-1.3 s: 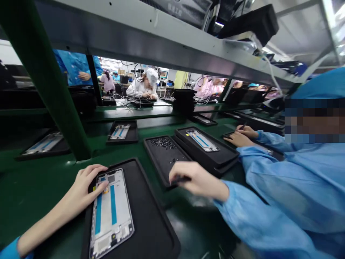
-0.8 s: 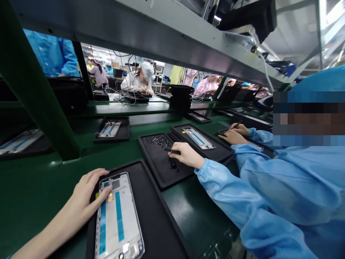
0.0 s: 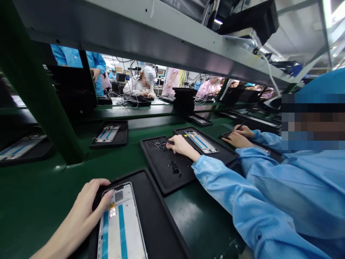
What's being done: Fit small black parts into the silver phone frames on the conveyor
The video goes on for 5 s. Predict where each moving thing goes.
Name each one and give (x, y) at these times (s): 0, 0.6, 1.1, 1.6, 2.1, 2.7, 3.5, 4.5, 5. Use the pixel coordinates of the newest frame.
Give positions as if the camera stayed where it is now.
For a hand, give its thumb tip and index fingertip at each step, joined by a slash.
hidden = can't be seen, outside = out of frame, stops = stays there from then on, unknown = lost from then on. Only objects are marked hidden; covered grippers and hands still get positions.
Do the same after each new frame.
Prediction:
black tweezers: (171, 142) (168, 145) (136, 157) (125, 176) (128, 172) (129, 176) (126, 180) (124, 177) (122, 179)
small black part: hidden hidden hidden (115, 197) (114, 196) (114, 193) (113, 190) stops
left hand: (111, 191)/(110, 183) (111, 190)/(111, 184) (110, 191)/(113, 185) (109, 197)/(119, 193) (109, 196)/(113, 197) (112, 193)/(115, 200) (110, 192)/(114, 194) (105, 193)/(113, 188) (107, 194)/(111, 190)
right hand: (168, 146)/(168, 148) (165, 148)/(166, 148) (126, 170)/(130, 171) (112, 195)/(119, 195) (111, 194)/(116, 196) (113, 198)/(114, 197) (118, 189)/(115, 192) (122, 186)/(119, 189) (122, 187)/(118, 190)

